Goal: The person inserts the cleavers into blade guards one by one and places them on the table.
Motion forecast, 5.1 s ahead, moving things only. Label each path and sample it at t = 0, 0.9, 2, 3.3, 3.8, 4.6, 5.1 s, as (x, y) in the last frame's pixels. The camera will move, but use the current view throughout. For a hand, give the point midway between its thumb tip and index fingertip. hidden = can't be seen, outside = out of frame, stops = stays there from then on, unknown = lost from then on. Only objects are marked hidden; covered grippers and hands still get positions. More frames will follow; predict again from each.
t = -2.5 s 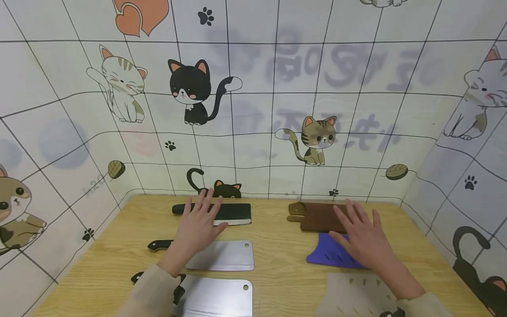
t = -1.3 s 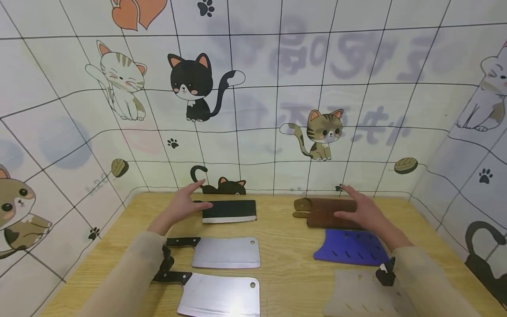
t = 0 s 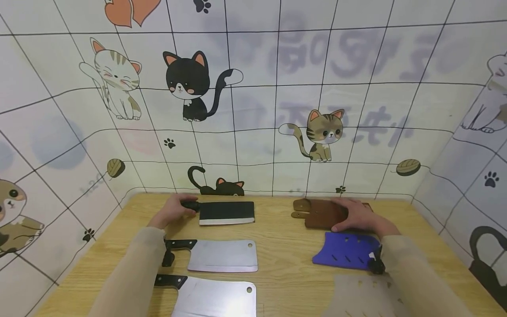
black-bladed cleaver: (219, 211) (219, 212) (235, 208) (250, 209) (258, 211) (264, 210) (266, 208)
brown leather blade guard: (331, 214) (331, 216) (323, 214) (311, 214) (304, 215) (300, 214) (298, 214)
left hand: (199, 207) (197, 209) (211, 203) (230, 203) (239, 204) (250, 203) (255, 203)
right hand: (335, 215) (336, 219) (327, 215) (311, 214) (305, 215) (301, 214) (300, 213)

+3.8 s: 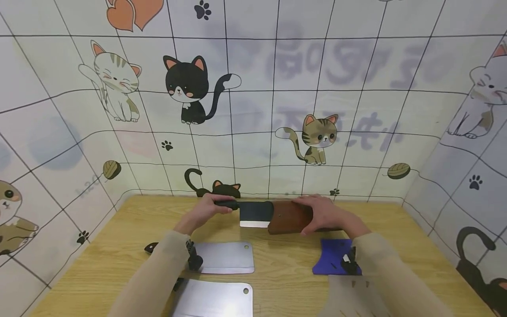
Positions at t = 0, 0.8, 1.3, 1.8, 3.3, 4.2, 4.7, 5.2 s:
blue plastic blade guard: (338, 256) (338, 256) (338, 256) (338, 256) (338, 256) (338, 256) (351, 262) (350, 262)
left hand: (236, 206) (247, 205) (252, 205) (257, 205) (223, 209) (175, 243) (176, 246) (177, 248)
right hand: (300, 217) (297, 215) (296, 215) (291, 214) (314, 221) (349, 255) stops

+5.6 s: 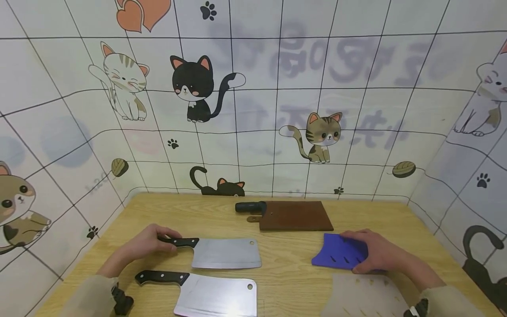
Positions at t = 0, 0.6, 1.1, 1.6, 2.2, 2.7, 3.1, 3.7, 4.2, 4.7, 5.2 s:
silver cleaver with black handle: (214, 252) (228, 243) (245, 226) (260, 222) (258, 221) (257, 220) (256, 220) (256, 218) (255, 224) (252, 232) (259, 227)
blue plastic blade guard: (347, 252) (348, 245) (335, 241) (328, 239) (327, 238) (325, 238) (325, 238) (322, 235) (322, 228) (319, 237) (320, 230)
left hand: (183, 244) (190, 236) (206, 224) (220, 223) (218, 222) (217, 223) (217, 222) (219, 224) (217, 226) (215, 229) (223, 224)
right hand: (349, 255) (347, 246) (334, 243) (325, 243) (325, 244) (323, 243) (323, 244) (321, 239) (322, 234) (322, 242) (323, 238)

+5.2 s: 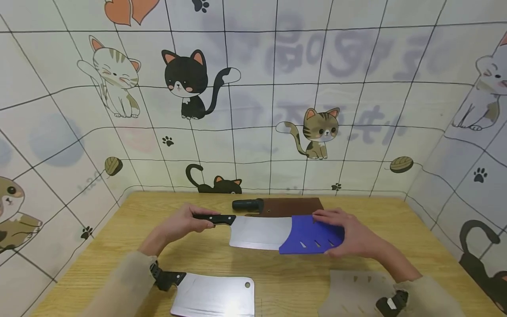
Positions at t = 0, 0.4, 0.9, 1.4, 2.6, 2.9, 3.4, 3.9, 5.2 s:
silver cleaver with black handle: (252, 232) (257, 235) (256, 240) (256, 231) (259, 235) (262, 234) (267, 237) (272, 233) (270, 232)
blue plastic blade guard: (316, 234) (316, 235) (315, 241) (315, 235) (317, 238) (316, 237) (310, 242) (304, 237) (300, 241)
left hand: (219, 223) (225, 226) (223, 231) (222, 222) (227, 223) (229, 225) (235, 228) (245, 227) (253, 232)
right hand: (321, 236) (322, 235) (320, 241) (319, 238) (321, 239) (321, 240) (313, 244) (309, 240) (304, 242)

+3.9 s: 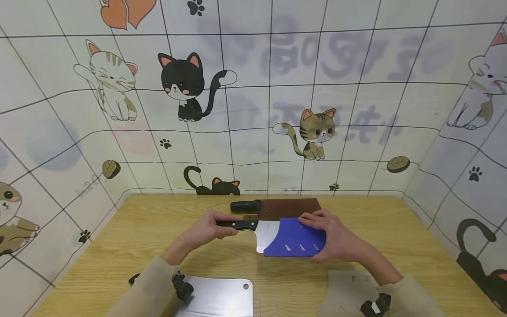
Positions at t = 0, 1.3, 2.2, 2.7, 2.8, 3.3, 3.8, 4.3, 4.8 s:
blue plastic blade guard: (302, 238) (297, 242) (301, 249) (299, 254) (298, 254) (295, 264) stops
left hand: (243, 228) (251, 233) (245, 242) (242, 244) (242, 244) (238, 237) (198, 251) (169, 280) (167, 286)
right hand: (307, 240) (302, 243) (304, 251) (304, 252) (304, 252) (313, 249) (344, 272) (358, 293) (360, 295)

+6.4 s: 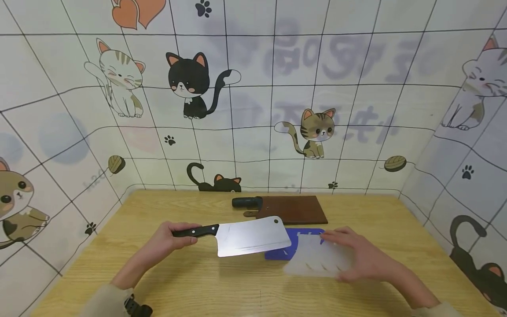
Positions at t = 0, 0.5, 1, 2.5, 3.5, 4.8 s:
silver cleaver with black handle: (239, 238) (242, 235) (243, 234) (247, 256) (262, 255) (269, 260)
translucent white blade guard: (325, 256) (320, 256) (321, 258) (317, 261) (318, 259) (308, 262)
left hand: (201, 235) (204, 232) (205, 234) (210, 244) (223, 244) (232, 249)
right hand: (329, 257) (324, 257) (325, 257) (324, 261) (323, 263) (313, 266)

